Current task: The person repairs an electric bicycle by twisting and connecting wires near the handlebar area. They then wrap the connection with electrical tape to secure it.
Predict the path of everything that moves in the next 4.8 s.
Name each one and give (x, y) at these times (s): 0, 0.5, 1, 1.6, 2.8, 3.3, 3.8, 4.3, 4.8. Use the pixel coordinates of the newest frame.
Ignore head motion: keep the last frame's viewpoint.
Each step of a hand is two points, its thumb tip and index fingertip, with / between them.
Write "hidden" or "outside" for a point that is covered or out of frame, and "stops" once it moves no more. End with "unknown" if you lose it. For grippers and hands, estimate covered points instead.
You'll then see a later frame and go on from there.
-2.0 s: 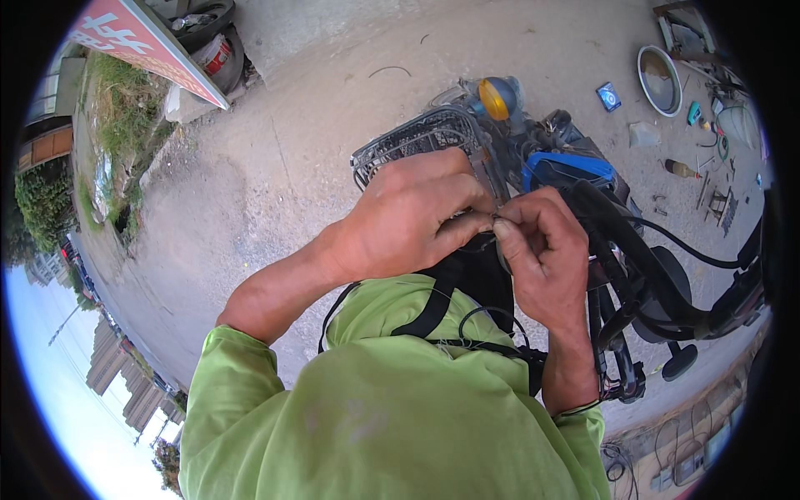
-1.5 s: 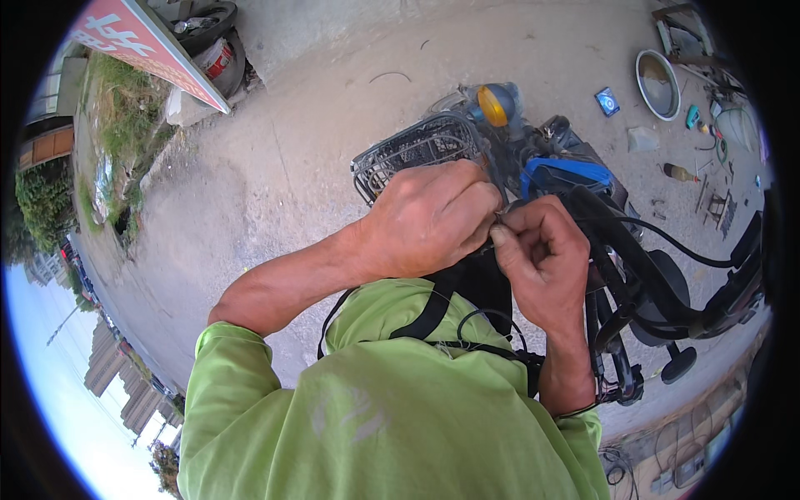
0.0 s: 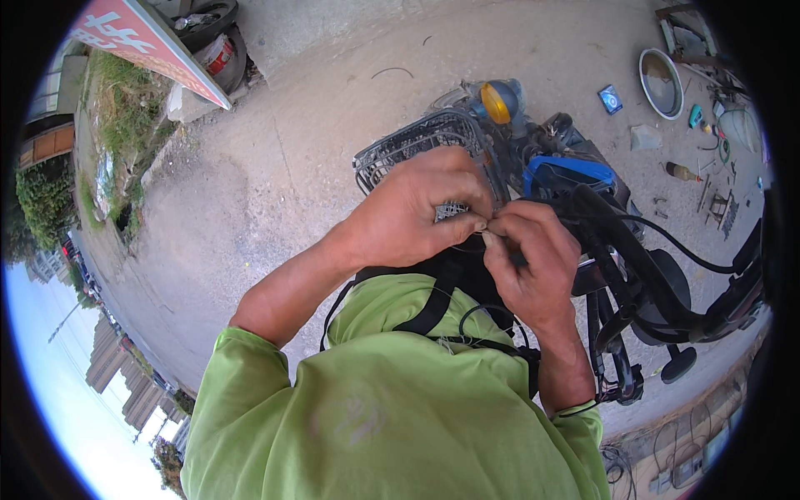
thin colored wire bundle: (485, 230) (498, 217) stops
right hand: (494, 236)/(499, 226) (500, 228)/(513, 218) (502, 227)/(511, 216) (504, 215)/(511, 220) (505, 234)/(516, 207) (500, 229)/(510, 212) stops

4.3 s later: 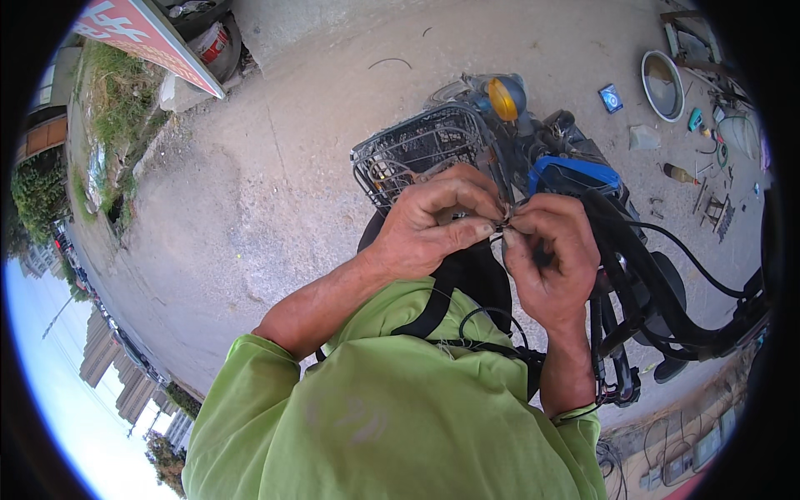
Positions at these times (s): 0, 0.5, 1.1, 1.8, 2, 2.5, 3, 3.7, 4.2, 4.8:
left hand: (487, 232)/(493, 222) (487, 229)/(492, 218) (490, 229)/(493, 218) (498, 243)/(504, 221) (496, 241)/(499, 222) (489, 239)/(487, 224) (483, 232)/(490, 223) (491, 230)/(491, 214) (478, 211)/(485, 200) (481, 218)/(487, 205)

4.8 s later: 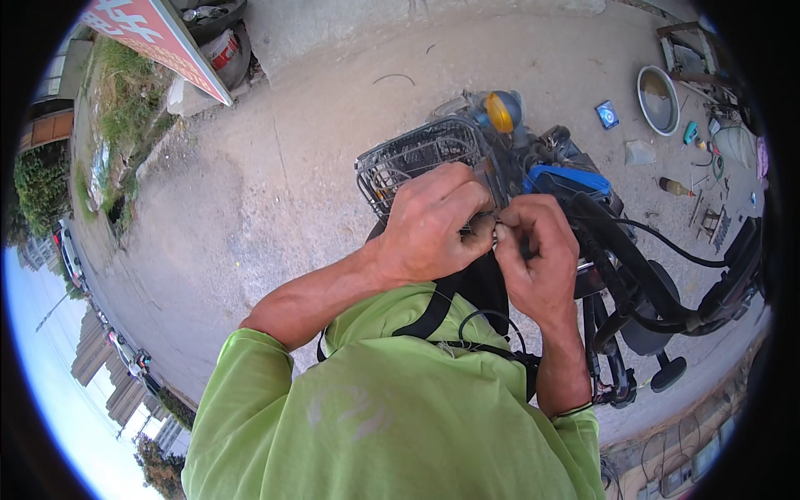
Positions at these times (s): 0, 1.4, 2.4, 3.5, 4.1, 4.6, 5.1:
thin colored wire bundle: (495, 225) (497, 226) (493, 230) (486, 234) (481, 233) (481, 230) (490, 225)
left hand: (478, 218)/(483, 204) (488, 237)/(488, 219) (484, 239)/(480, 227) (472, 234)/(480, 220) (485, 223)/(477, 213) (466, 177)/(464, 177) (479, 238)/(472, 224)
right hand: (504, 228)/(512, 216) (501, 238)/(508, 221) (502, 238)/(503, 222) (496, 240)/(499, 226) (494, 241)/(496, 227) (497, 238)/(499, 224) (503, 236)/(506, 222)

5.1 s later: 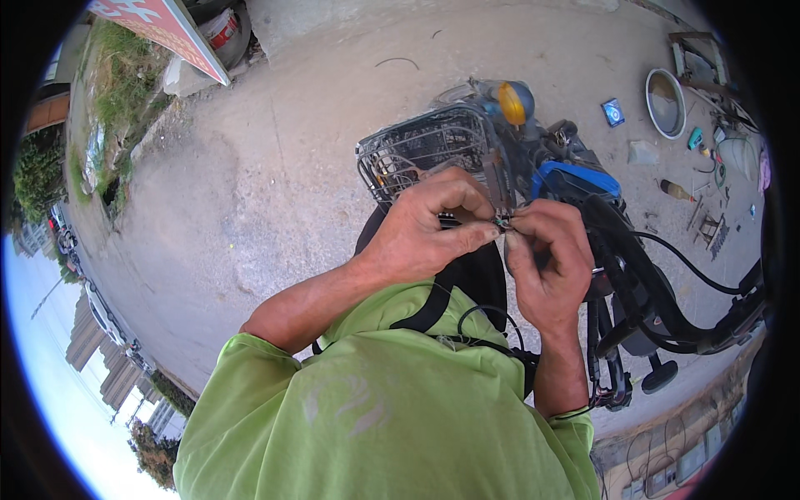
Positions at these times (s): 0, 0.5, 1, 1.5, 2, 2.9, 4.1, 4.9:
left hand: (489, 236)/(482, 221) (489, 233)/(481, 223) (493, 246)/(486, 231) (504, 230)/(503, 214) (502, 216)/(499, 201) (501, 218)/(503, 206) (502, 226)/(497, 212) (502, 227)/(499, 223)

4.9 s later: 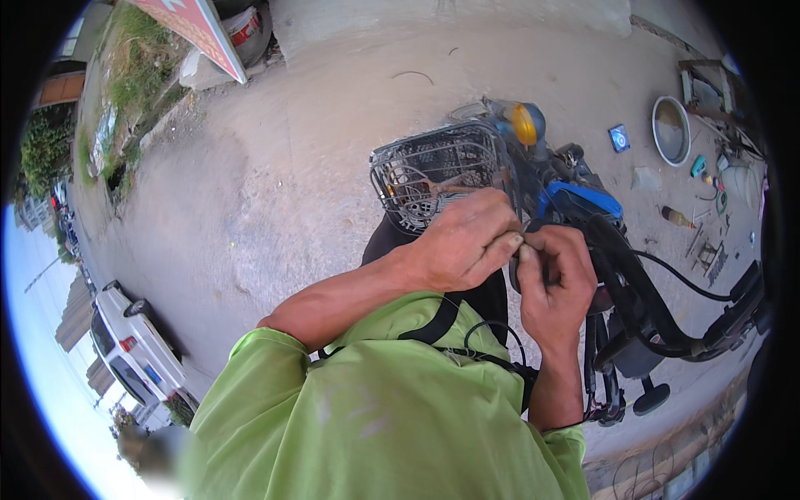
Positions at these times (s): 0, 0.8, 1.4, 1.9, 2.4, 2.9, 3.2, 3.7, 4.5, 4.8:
left hand: (513, 239)/(510, 235) (521, 235)/(515, 233) (521, 245)/(520, 234) (516, 248)/(524, 237) (517, 245)/(522, 233) (514, 243)/(519, 232) (508, 240)/(510, 230) (514, 227)/(507, 230) (493, 240)/(507, 230) (495, 242)/(495, 239)

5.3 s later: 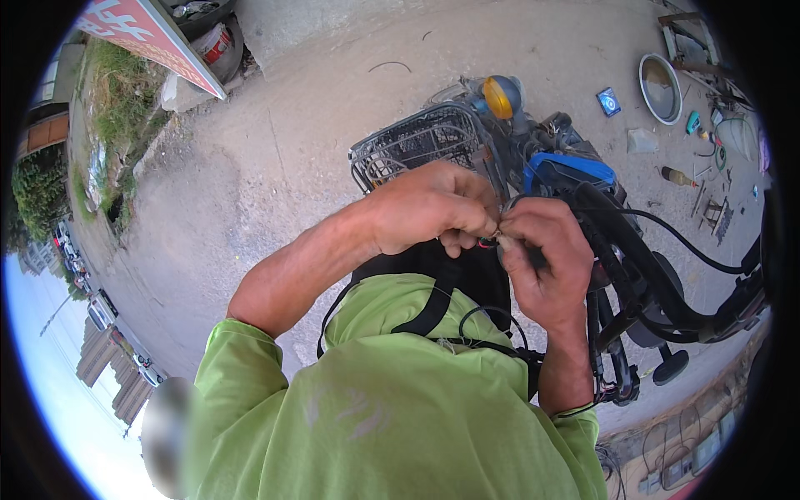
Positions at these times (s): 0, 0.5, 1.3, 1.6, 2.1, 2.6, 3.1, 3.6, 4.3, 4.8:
thin colored wire bundle: (491, 239) (500, 223) (506, 218) (500, 225) (507, 206) (528, 185) (543, 191) (534, 198) (508, 210) (508, 213)
left hand: (488, 224)/(486, 228) (489, 231)/(497, 209) (490, 218)/(484, 210) (486, 227)/(486, 213) (493, 197)/(501, 180) (518, 190)/(518, 179) (523, 189)/(512, 185) (519, 203)/(526, 181) (514, 181)/(504, 188) (488, 216)/(497, 200)
right hand: (505, 237)/(511, 224) (510, 230)/(519, 215) (515, 229)/(517, 212) (516, 234)/(515, 218) (516, 224)/(522, 209) (529, 208)/(536, 200) (551, 207)/(556, 194) (531, 210)/(544, 196) (521, 220)/(531, 213) (516, 220)/(527, 209)

